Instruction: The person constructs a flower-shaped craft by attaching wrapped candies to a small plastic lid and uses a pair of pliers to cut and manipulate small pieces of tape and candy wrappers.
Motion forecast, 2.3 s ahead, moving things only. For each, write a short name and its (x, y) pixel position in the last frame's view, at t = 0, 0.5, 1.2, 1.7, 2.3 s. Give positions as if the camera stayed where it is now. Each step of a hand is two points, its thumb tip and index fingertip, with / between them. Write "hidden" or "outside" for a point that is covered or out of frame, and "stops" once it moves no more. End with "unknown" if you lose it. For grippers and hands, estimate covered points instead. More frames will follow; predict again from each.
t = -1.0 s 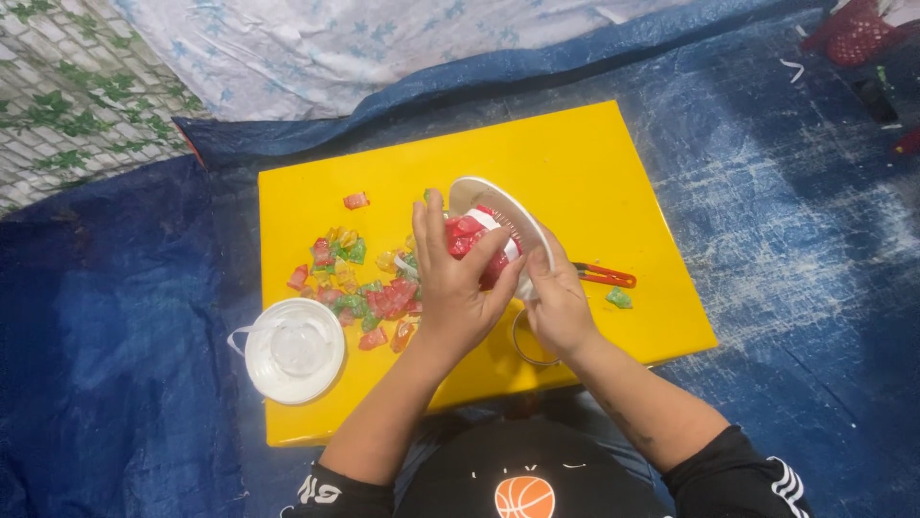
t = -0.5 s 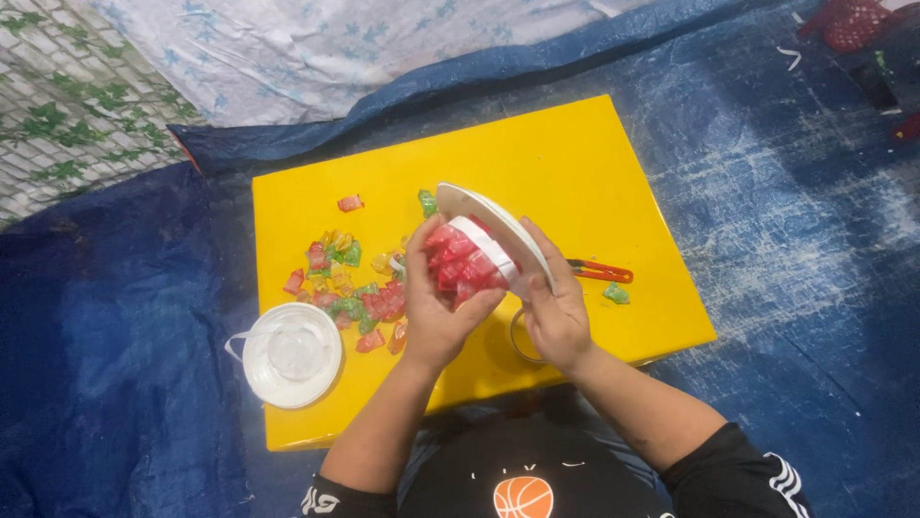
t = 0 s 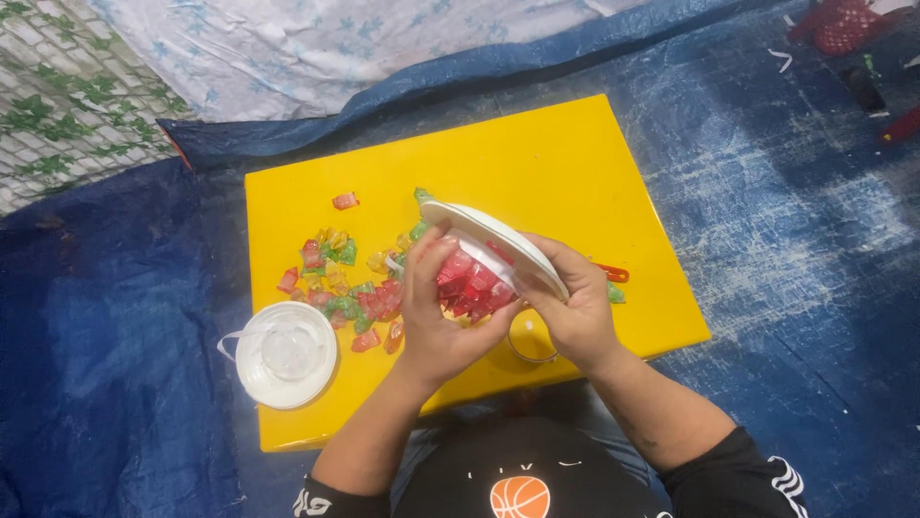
white plastic lid with red candies attached: (484, 259) (488, 257) (483, 263) (480, 268) (468, 241)
left hand: (517, 304)/(457, 239) (516, 300)/(472, 239) (494, 292)/(472, 229) (487, 269)/(471, 239) (482, 256)/(445, 224)
right hand: (515, 282)/(509, 239) (517, 272)/(515, 229) (503, 286)/(481, 249) (492, 285)/(492, 265) (495, 258)/(504, 219)

